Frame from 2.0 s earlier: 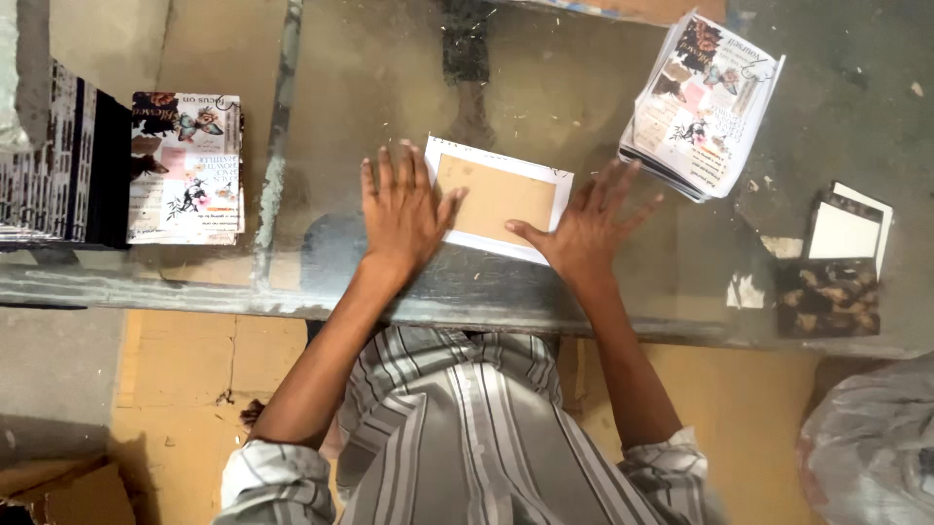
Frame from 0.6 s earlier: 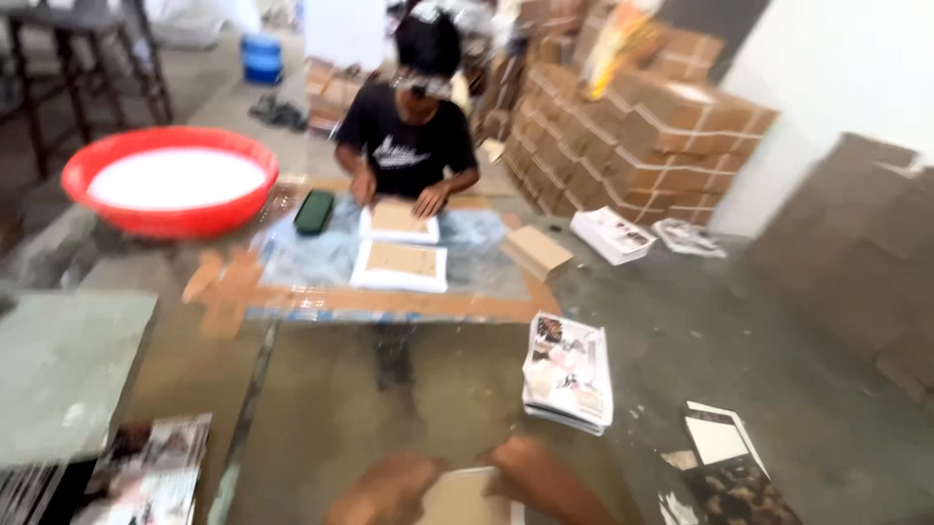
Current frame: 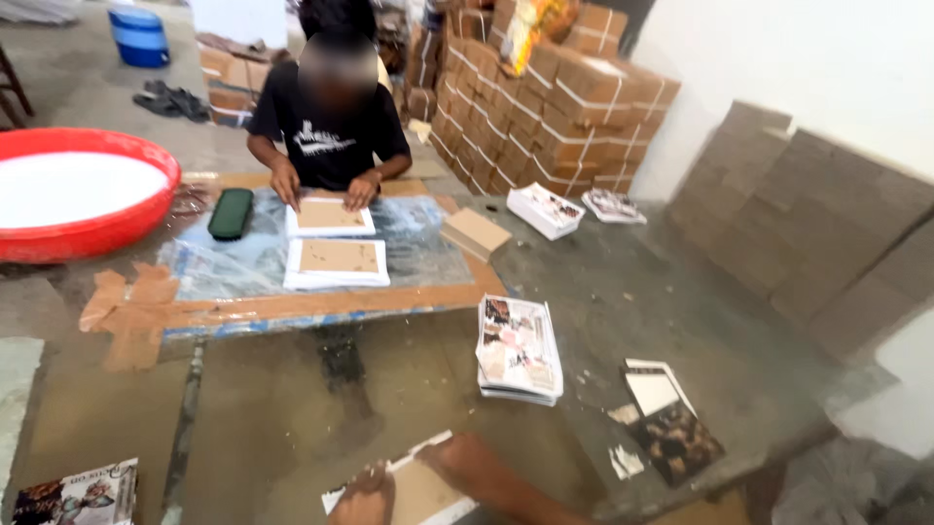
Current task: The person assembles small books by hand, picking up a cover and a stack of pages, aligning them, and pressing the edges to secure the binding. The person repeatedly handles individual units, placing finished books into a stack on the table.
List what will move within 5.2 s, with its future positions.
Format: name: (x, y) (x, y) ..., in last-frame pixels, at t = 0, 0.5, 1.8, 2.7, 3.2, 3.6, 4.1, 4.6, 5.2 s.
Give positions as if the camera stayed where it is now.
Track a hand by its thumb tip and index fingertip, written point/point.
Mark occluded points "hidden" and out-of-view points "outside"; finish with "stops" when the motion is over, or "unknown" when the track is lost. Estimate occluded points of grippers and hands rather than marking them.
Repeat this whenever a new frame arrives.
printed paper-wrapped cardboard book cover: (413, 491) (404, 489) outside (387, 524) outside outside outside outside outside
left hand: (379, 499)/(377, 479) (336, 504)/(327, 477) (328, 462)/(350, 487) (335, 448)/(352, 468) (346, 464)/(347, 459) outside/(364, 482) outside/(367, 504) (400, 446)/(403, 418) (398, 420)/(403, 395)
right hand: (424, 464)/(420, 458) (430, 496)/(449, 421) (425, 447)/(412, 460) (419, 437)/(413, 442) (407, 457)/(406, 448) (399, 499)/(398, 468) outside/(382, 493) outside/(396, 486) outside/(435, 436)

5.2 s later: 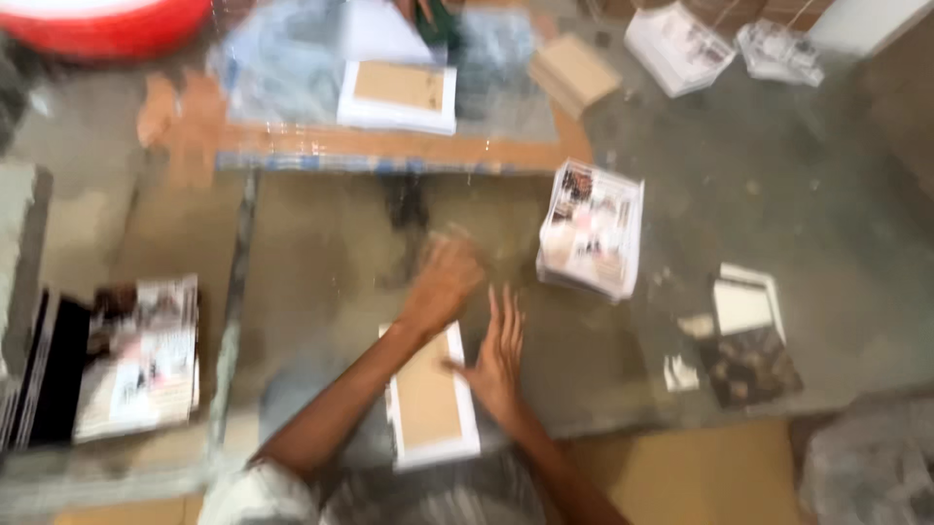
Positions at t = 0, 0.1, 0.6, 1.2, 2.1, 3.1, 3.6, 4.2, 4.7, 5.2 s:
printed paper-wrapped cardboard book cover: (428, 394) (430, 385) (432, 374) (470, 305) (429, 363) (426, 353) (433, 359) (429, 343) (422, 380) (405, 375)
left hand: (460, 268)/(469, 244) (482, 297)/(500, 273) (448, 308)/(437, 301) (414, 340)/(413, 353) (381, 316)/(399, 325) (393, 320)/(392, 313) (423, 356)/(426, 320) (410, 321)/(412, 319) (451, 299)/(458, 271) (466, 287)/(481, 265)
right hand: (431, 364)/(497, 292) (434, 353)/(502, 289) (437, 400)/(490, 310) (488, 297)/(492, 273) (466, 310)/(458, 330) (457, 329)/(460, 317) (460, 379)/(443, 330) (447, 361)/(435, 333) (438, 356)/(456, 323) (415, 352)/(463, 288)

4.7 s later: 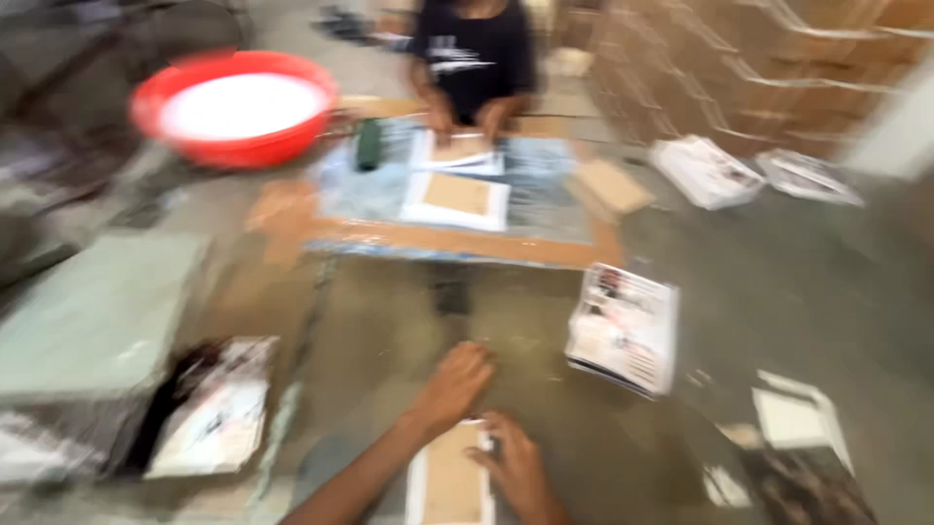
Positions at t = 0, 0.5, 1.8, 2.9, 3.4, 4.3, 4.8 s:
printed paper-wrapped cardboard book cover: (451, 478) (433, 473) (197, 399) stops
printed paper-wrapped cardboard book cover: (625, 325) (625, 325) (625, 325) (624, 308) (635, 314) (443, 460) (462, 410)
left hand: (481, 393)/(488, 366) (495, 381)/(510, 360) (232, 436)/(196, 419) (317, 464)/(317, 458) (323, 454)/(323, 448) (425, 451)/(450, 433) (426, 401)/(443, 373)
right hand: (468, 452)/(486, 418) (445, 448)/(492, 382) (476, 463)/(511, 415) (595, 343)/(597, 334) (702, 326)/(701, 323) (495, 428)/(491, 411) (484, 376)/(479, 354)

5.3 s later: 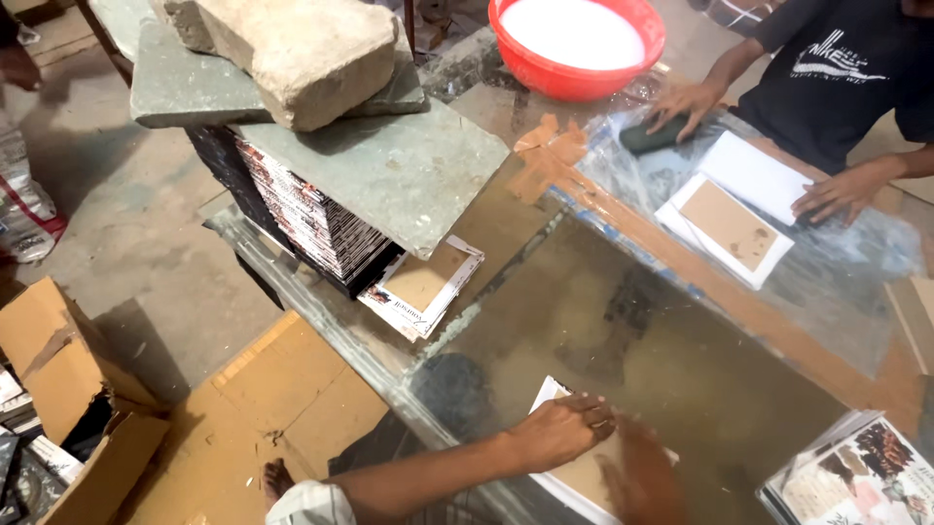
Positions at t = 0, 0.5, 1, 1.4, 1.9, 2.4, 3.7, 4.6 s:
printed paper-wrapped cardboard book cover: (601, 456) (600, 462) (608, 468) outside (618, 496) (613, 484) (627, 496) (616, 513)
left hand: (588, 436)/(610, 424) (555, 428)/(547, 387) (607, 433)/(588, 438) (604, 494)/(665, 446) (583, 457)/(627, 440) (588, 456)/(606, 446) (594, 476)/(581, 470) (611, 424)/(617, 445)
right hand: (603, 458)/(629, 416) (610, 486)/(683, 457) (620, 504)/(714, 497) outside (659, 488)/(670, 465) (605, 490)/(625, 453) (659, 496)/(696, 474) (683, 483)/(663, 482)

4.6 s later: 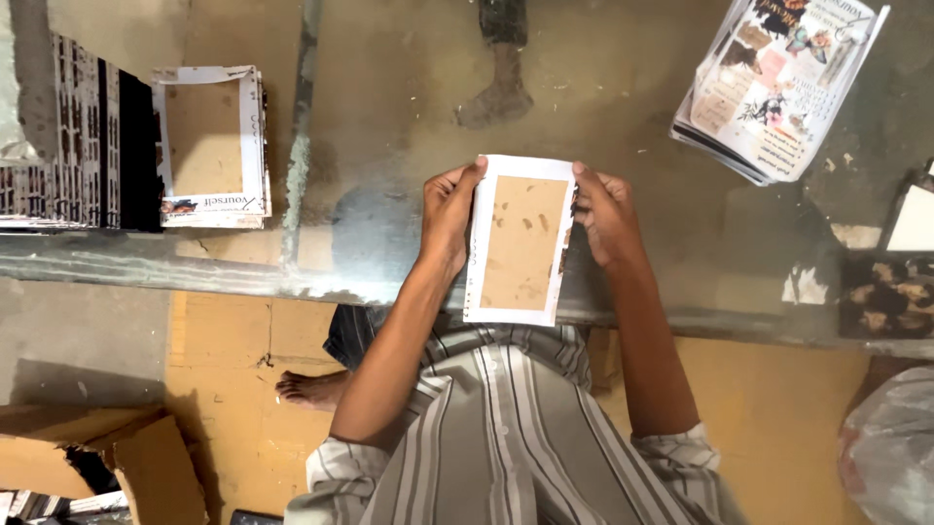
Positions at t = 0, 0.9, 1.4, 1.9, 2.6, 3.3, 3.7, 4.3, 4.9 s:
printed paper-wrapped cardboard book cover: (520, 241) (515, 255) (510, 252) (517, 248) (498, 229) (535, 119) (564, 196) (529, 244) (523, 250)
left hand: (481, 162)/(499, 178) (501, 218)/(504, 168) (496, 153)/(505, 134) (556, 157)/(576, 126) (577, 120)/(586, 94) (474, 186)/(487, 153) (498, 190)/(513, 203) (479, 175)/(501, 202) (479, 179)/(496, 206)
right hand: (579, 170)/(564, 181) (552, 195)/(553, 187) (520, 238)/(522, 180) (528, 228)/(576, 168) (507, 215)/(578, 141) (645, 177)/(633, 135) (582, 187)/(590, 144) (583, 183)/(565, 187) (580, 183)/(573, 195)

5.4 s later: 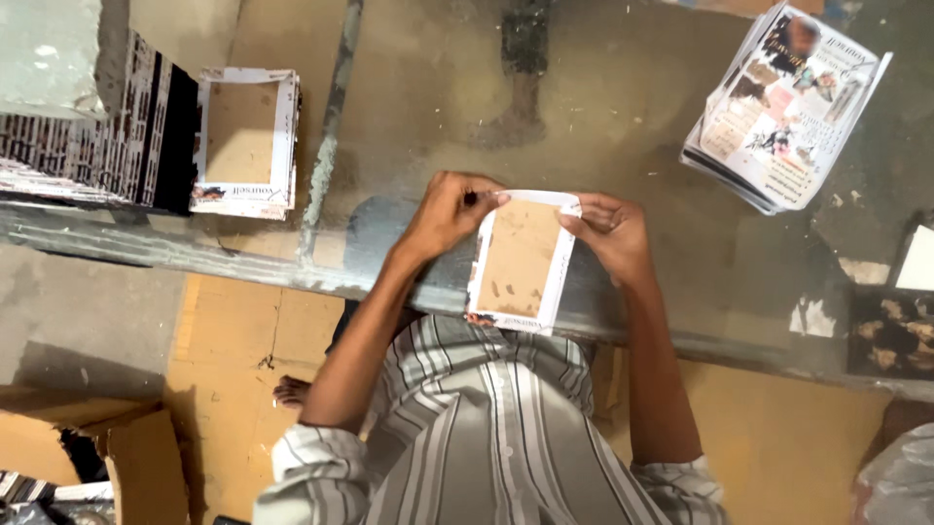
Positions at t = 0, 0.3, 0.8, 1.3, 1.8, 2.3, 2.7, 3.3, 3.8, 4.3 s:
printed paper-wrapped cardboard book cover: (521, 260) (521, 270) (512, 267) (511, 260) (511, 266) (504, 280) (329, 76) (224, 125) (253, 157) (253, 157)
left hand: (504, 197)/(504, 197) (511, 241)/(519, 169) (501, 247)/(519, 213) (541, 117)/(535, 82) (595, 162)/(608, 123) (543, 220)/(514, 202) (263, 111)/(283, 103) (301, 171)/(268, 123) (401, 217)/(387, 187) (392, 225)/(393, 207)
right hand: (565, 219)/(563, 202) (555, 226)/(558, 214) (526, 268)/(529, 208) (526, 255)/(554, 213) (526, 259)/(601, 208) (498, 327)/(571, 233) (576, 257)/(651, 220) (581, 267)/(639, 234) (697, 142)/(745, 103) (715, 105)/(733, 102)

